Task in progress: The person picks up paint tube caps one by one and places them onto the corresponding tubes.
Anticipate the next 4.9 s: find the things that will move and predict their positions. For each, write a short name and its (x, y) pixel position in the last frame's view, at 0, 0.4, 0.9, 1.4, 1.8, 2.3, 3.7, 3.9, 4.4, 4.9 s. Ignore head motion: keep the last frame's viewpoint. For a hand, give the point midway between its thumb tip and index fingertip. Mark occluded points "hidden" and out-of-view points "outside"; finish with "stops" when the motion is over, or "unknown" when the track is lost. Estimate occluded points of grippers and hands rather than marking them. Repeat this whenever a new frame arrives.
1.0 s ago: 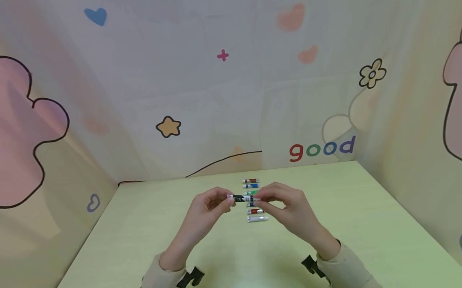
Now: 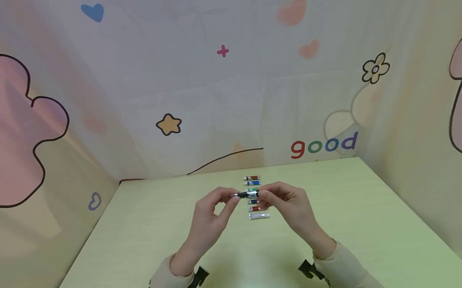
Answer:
black paint tube: (248, 194) (248, 197) (246, 203) (250, 202) (251, 206) (255, 213) (253, 211) (253, 211) (255, 205) (255, 205)
left hand: (241, 194) (245, 198) (245, 200) (250, 201) (247, 204) (253, 210) (254, 207) (253, 208) (252, 203) (249, 201)
right hand: (260, 191) (263, 197) (259, 201) (263, 194) (262, 202) (265, 204) (267, 206) (267, 205) (268, 200) (267, 200)

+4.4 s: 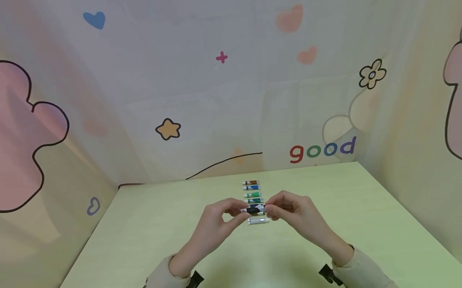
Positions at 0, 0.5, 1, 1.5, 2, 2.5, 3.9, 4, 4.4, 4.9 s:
black paint tube: (254, 210) (254, 209) (255, 208) (256, 212) (257, 216) (258, 222) (258, 230) stops
left hand: (251, 207) (248, 205) (249, 204) (249, 207) (251, 212) (252, 218) (251, 224) stops
right hand: (267, 204) (266, 204) (267, 204) (266, 207) (267, 211) (268, 217) (267, 222) stops

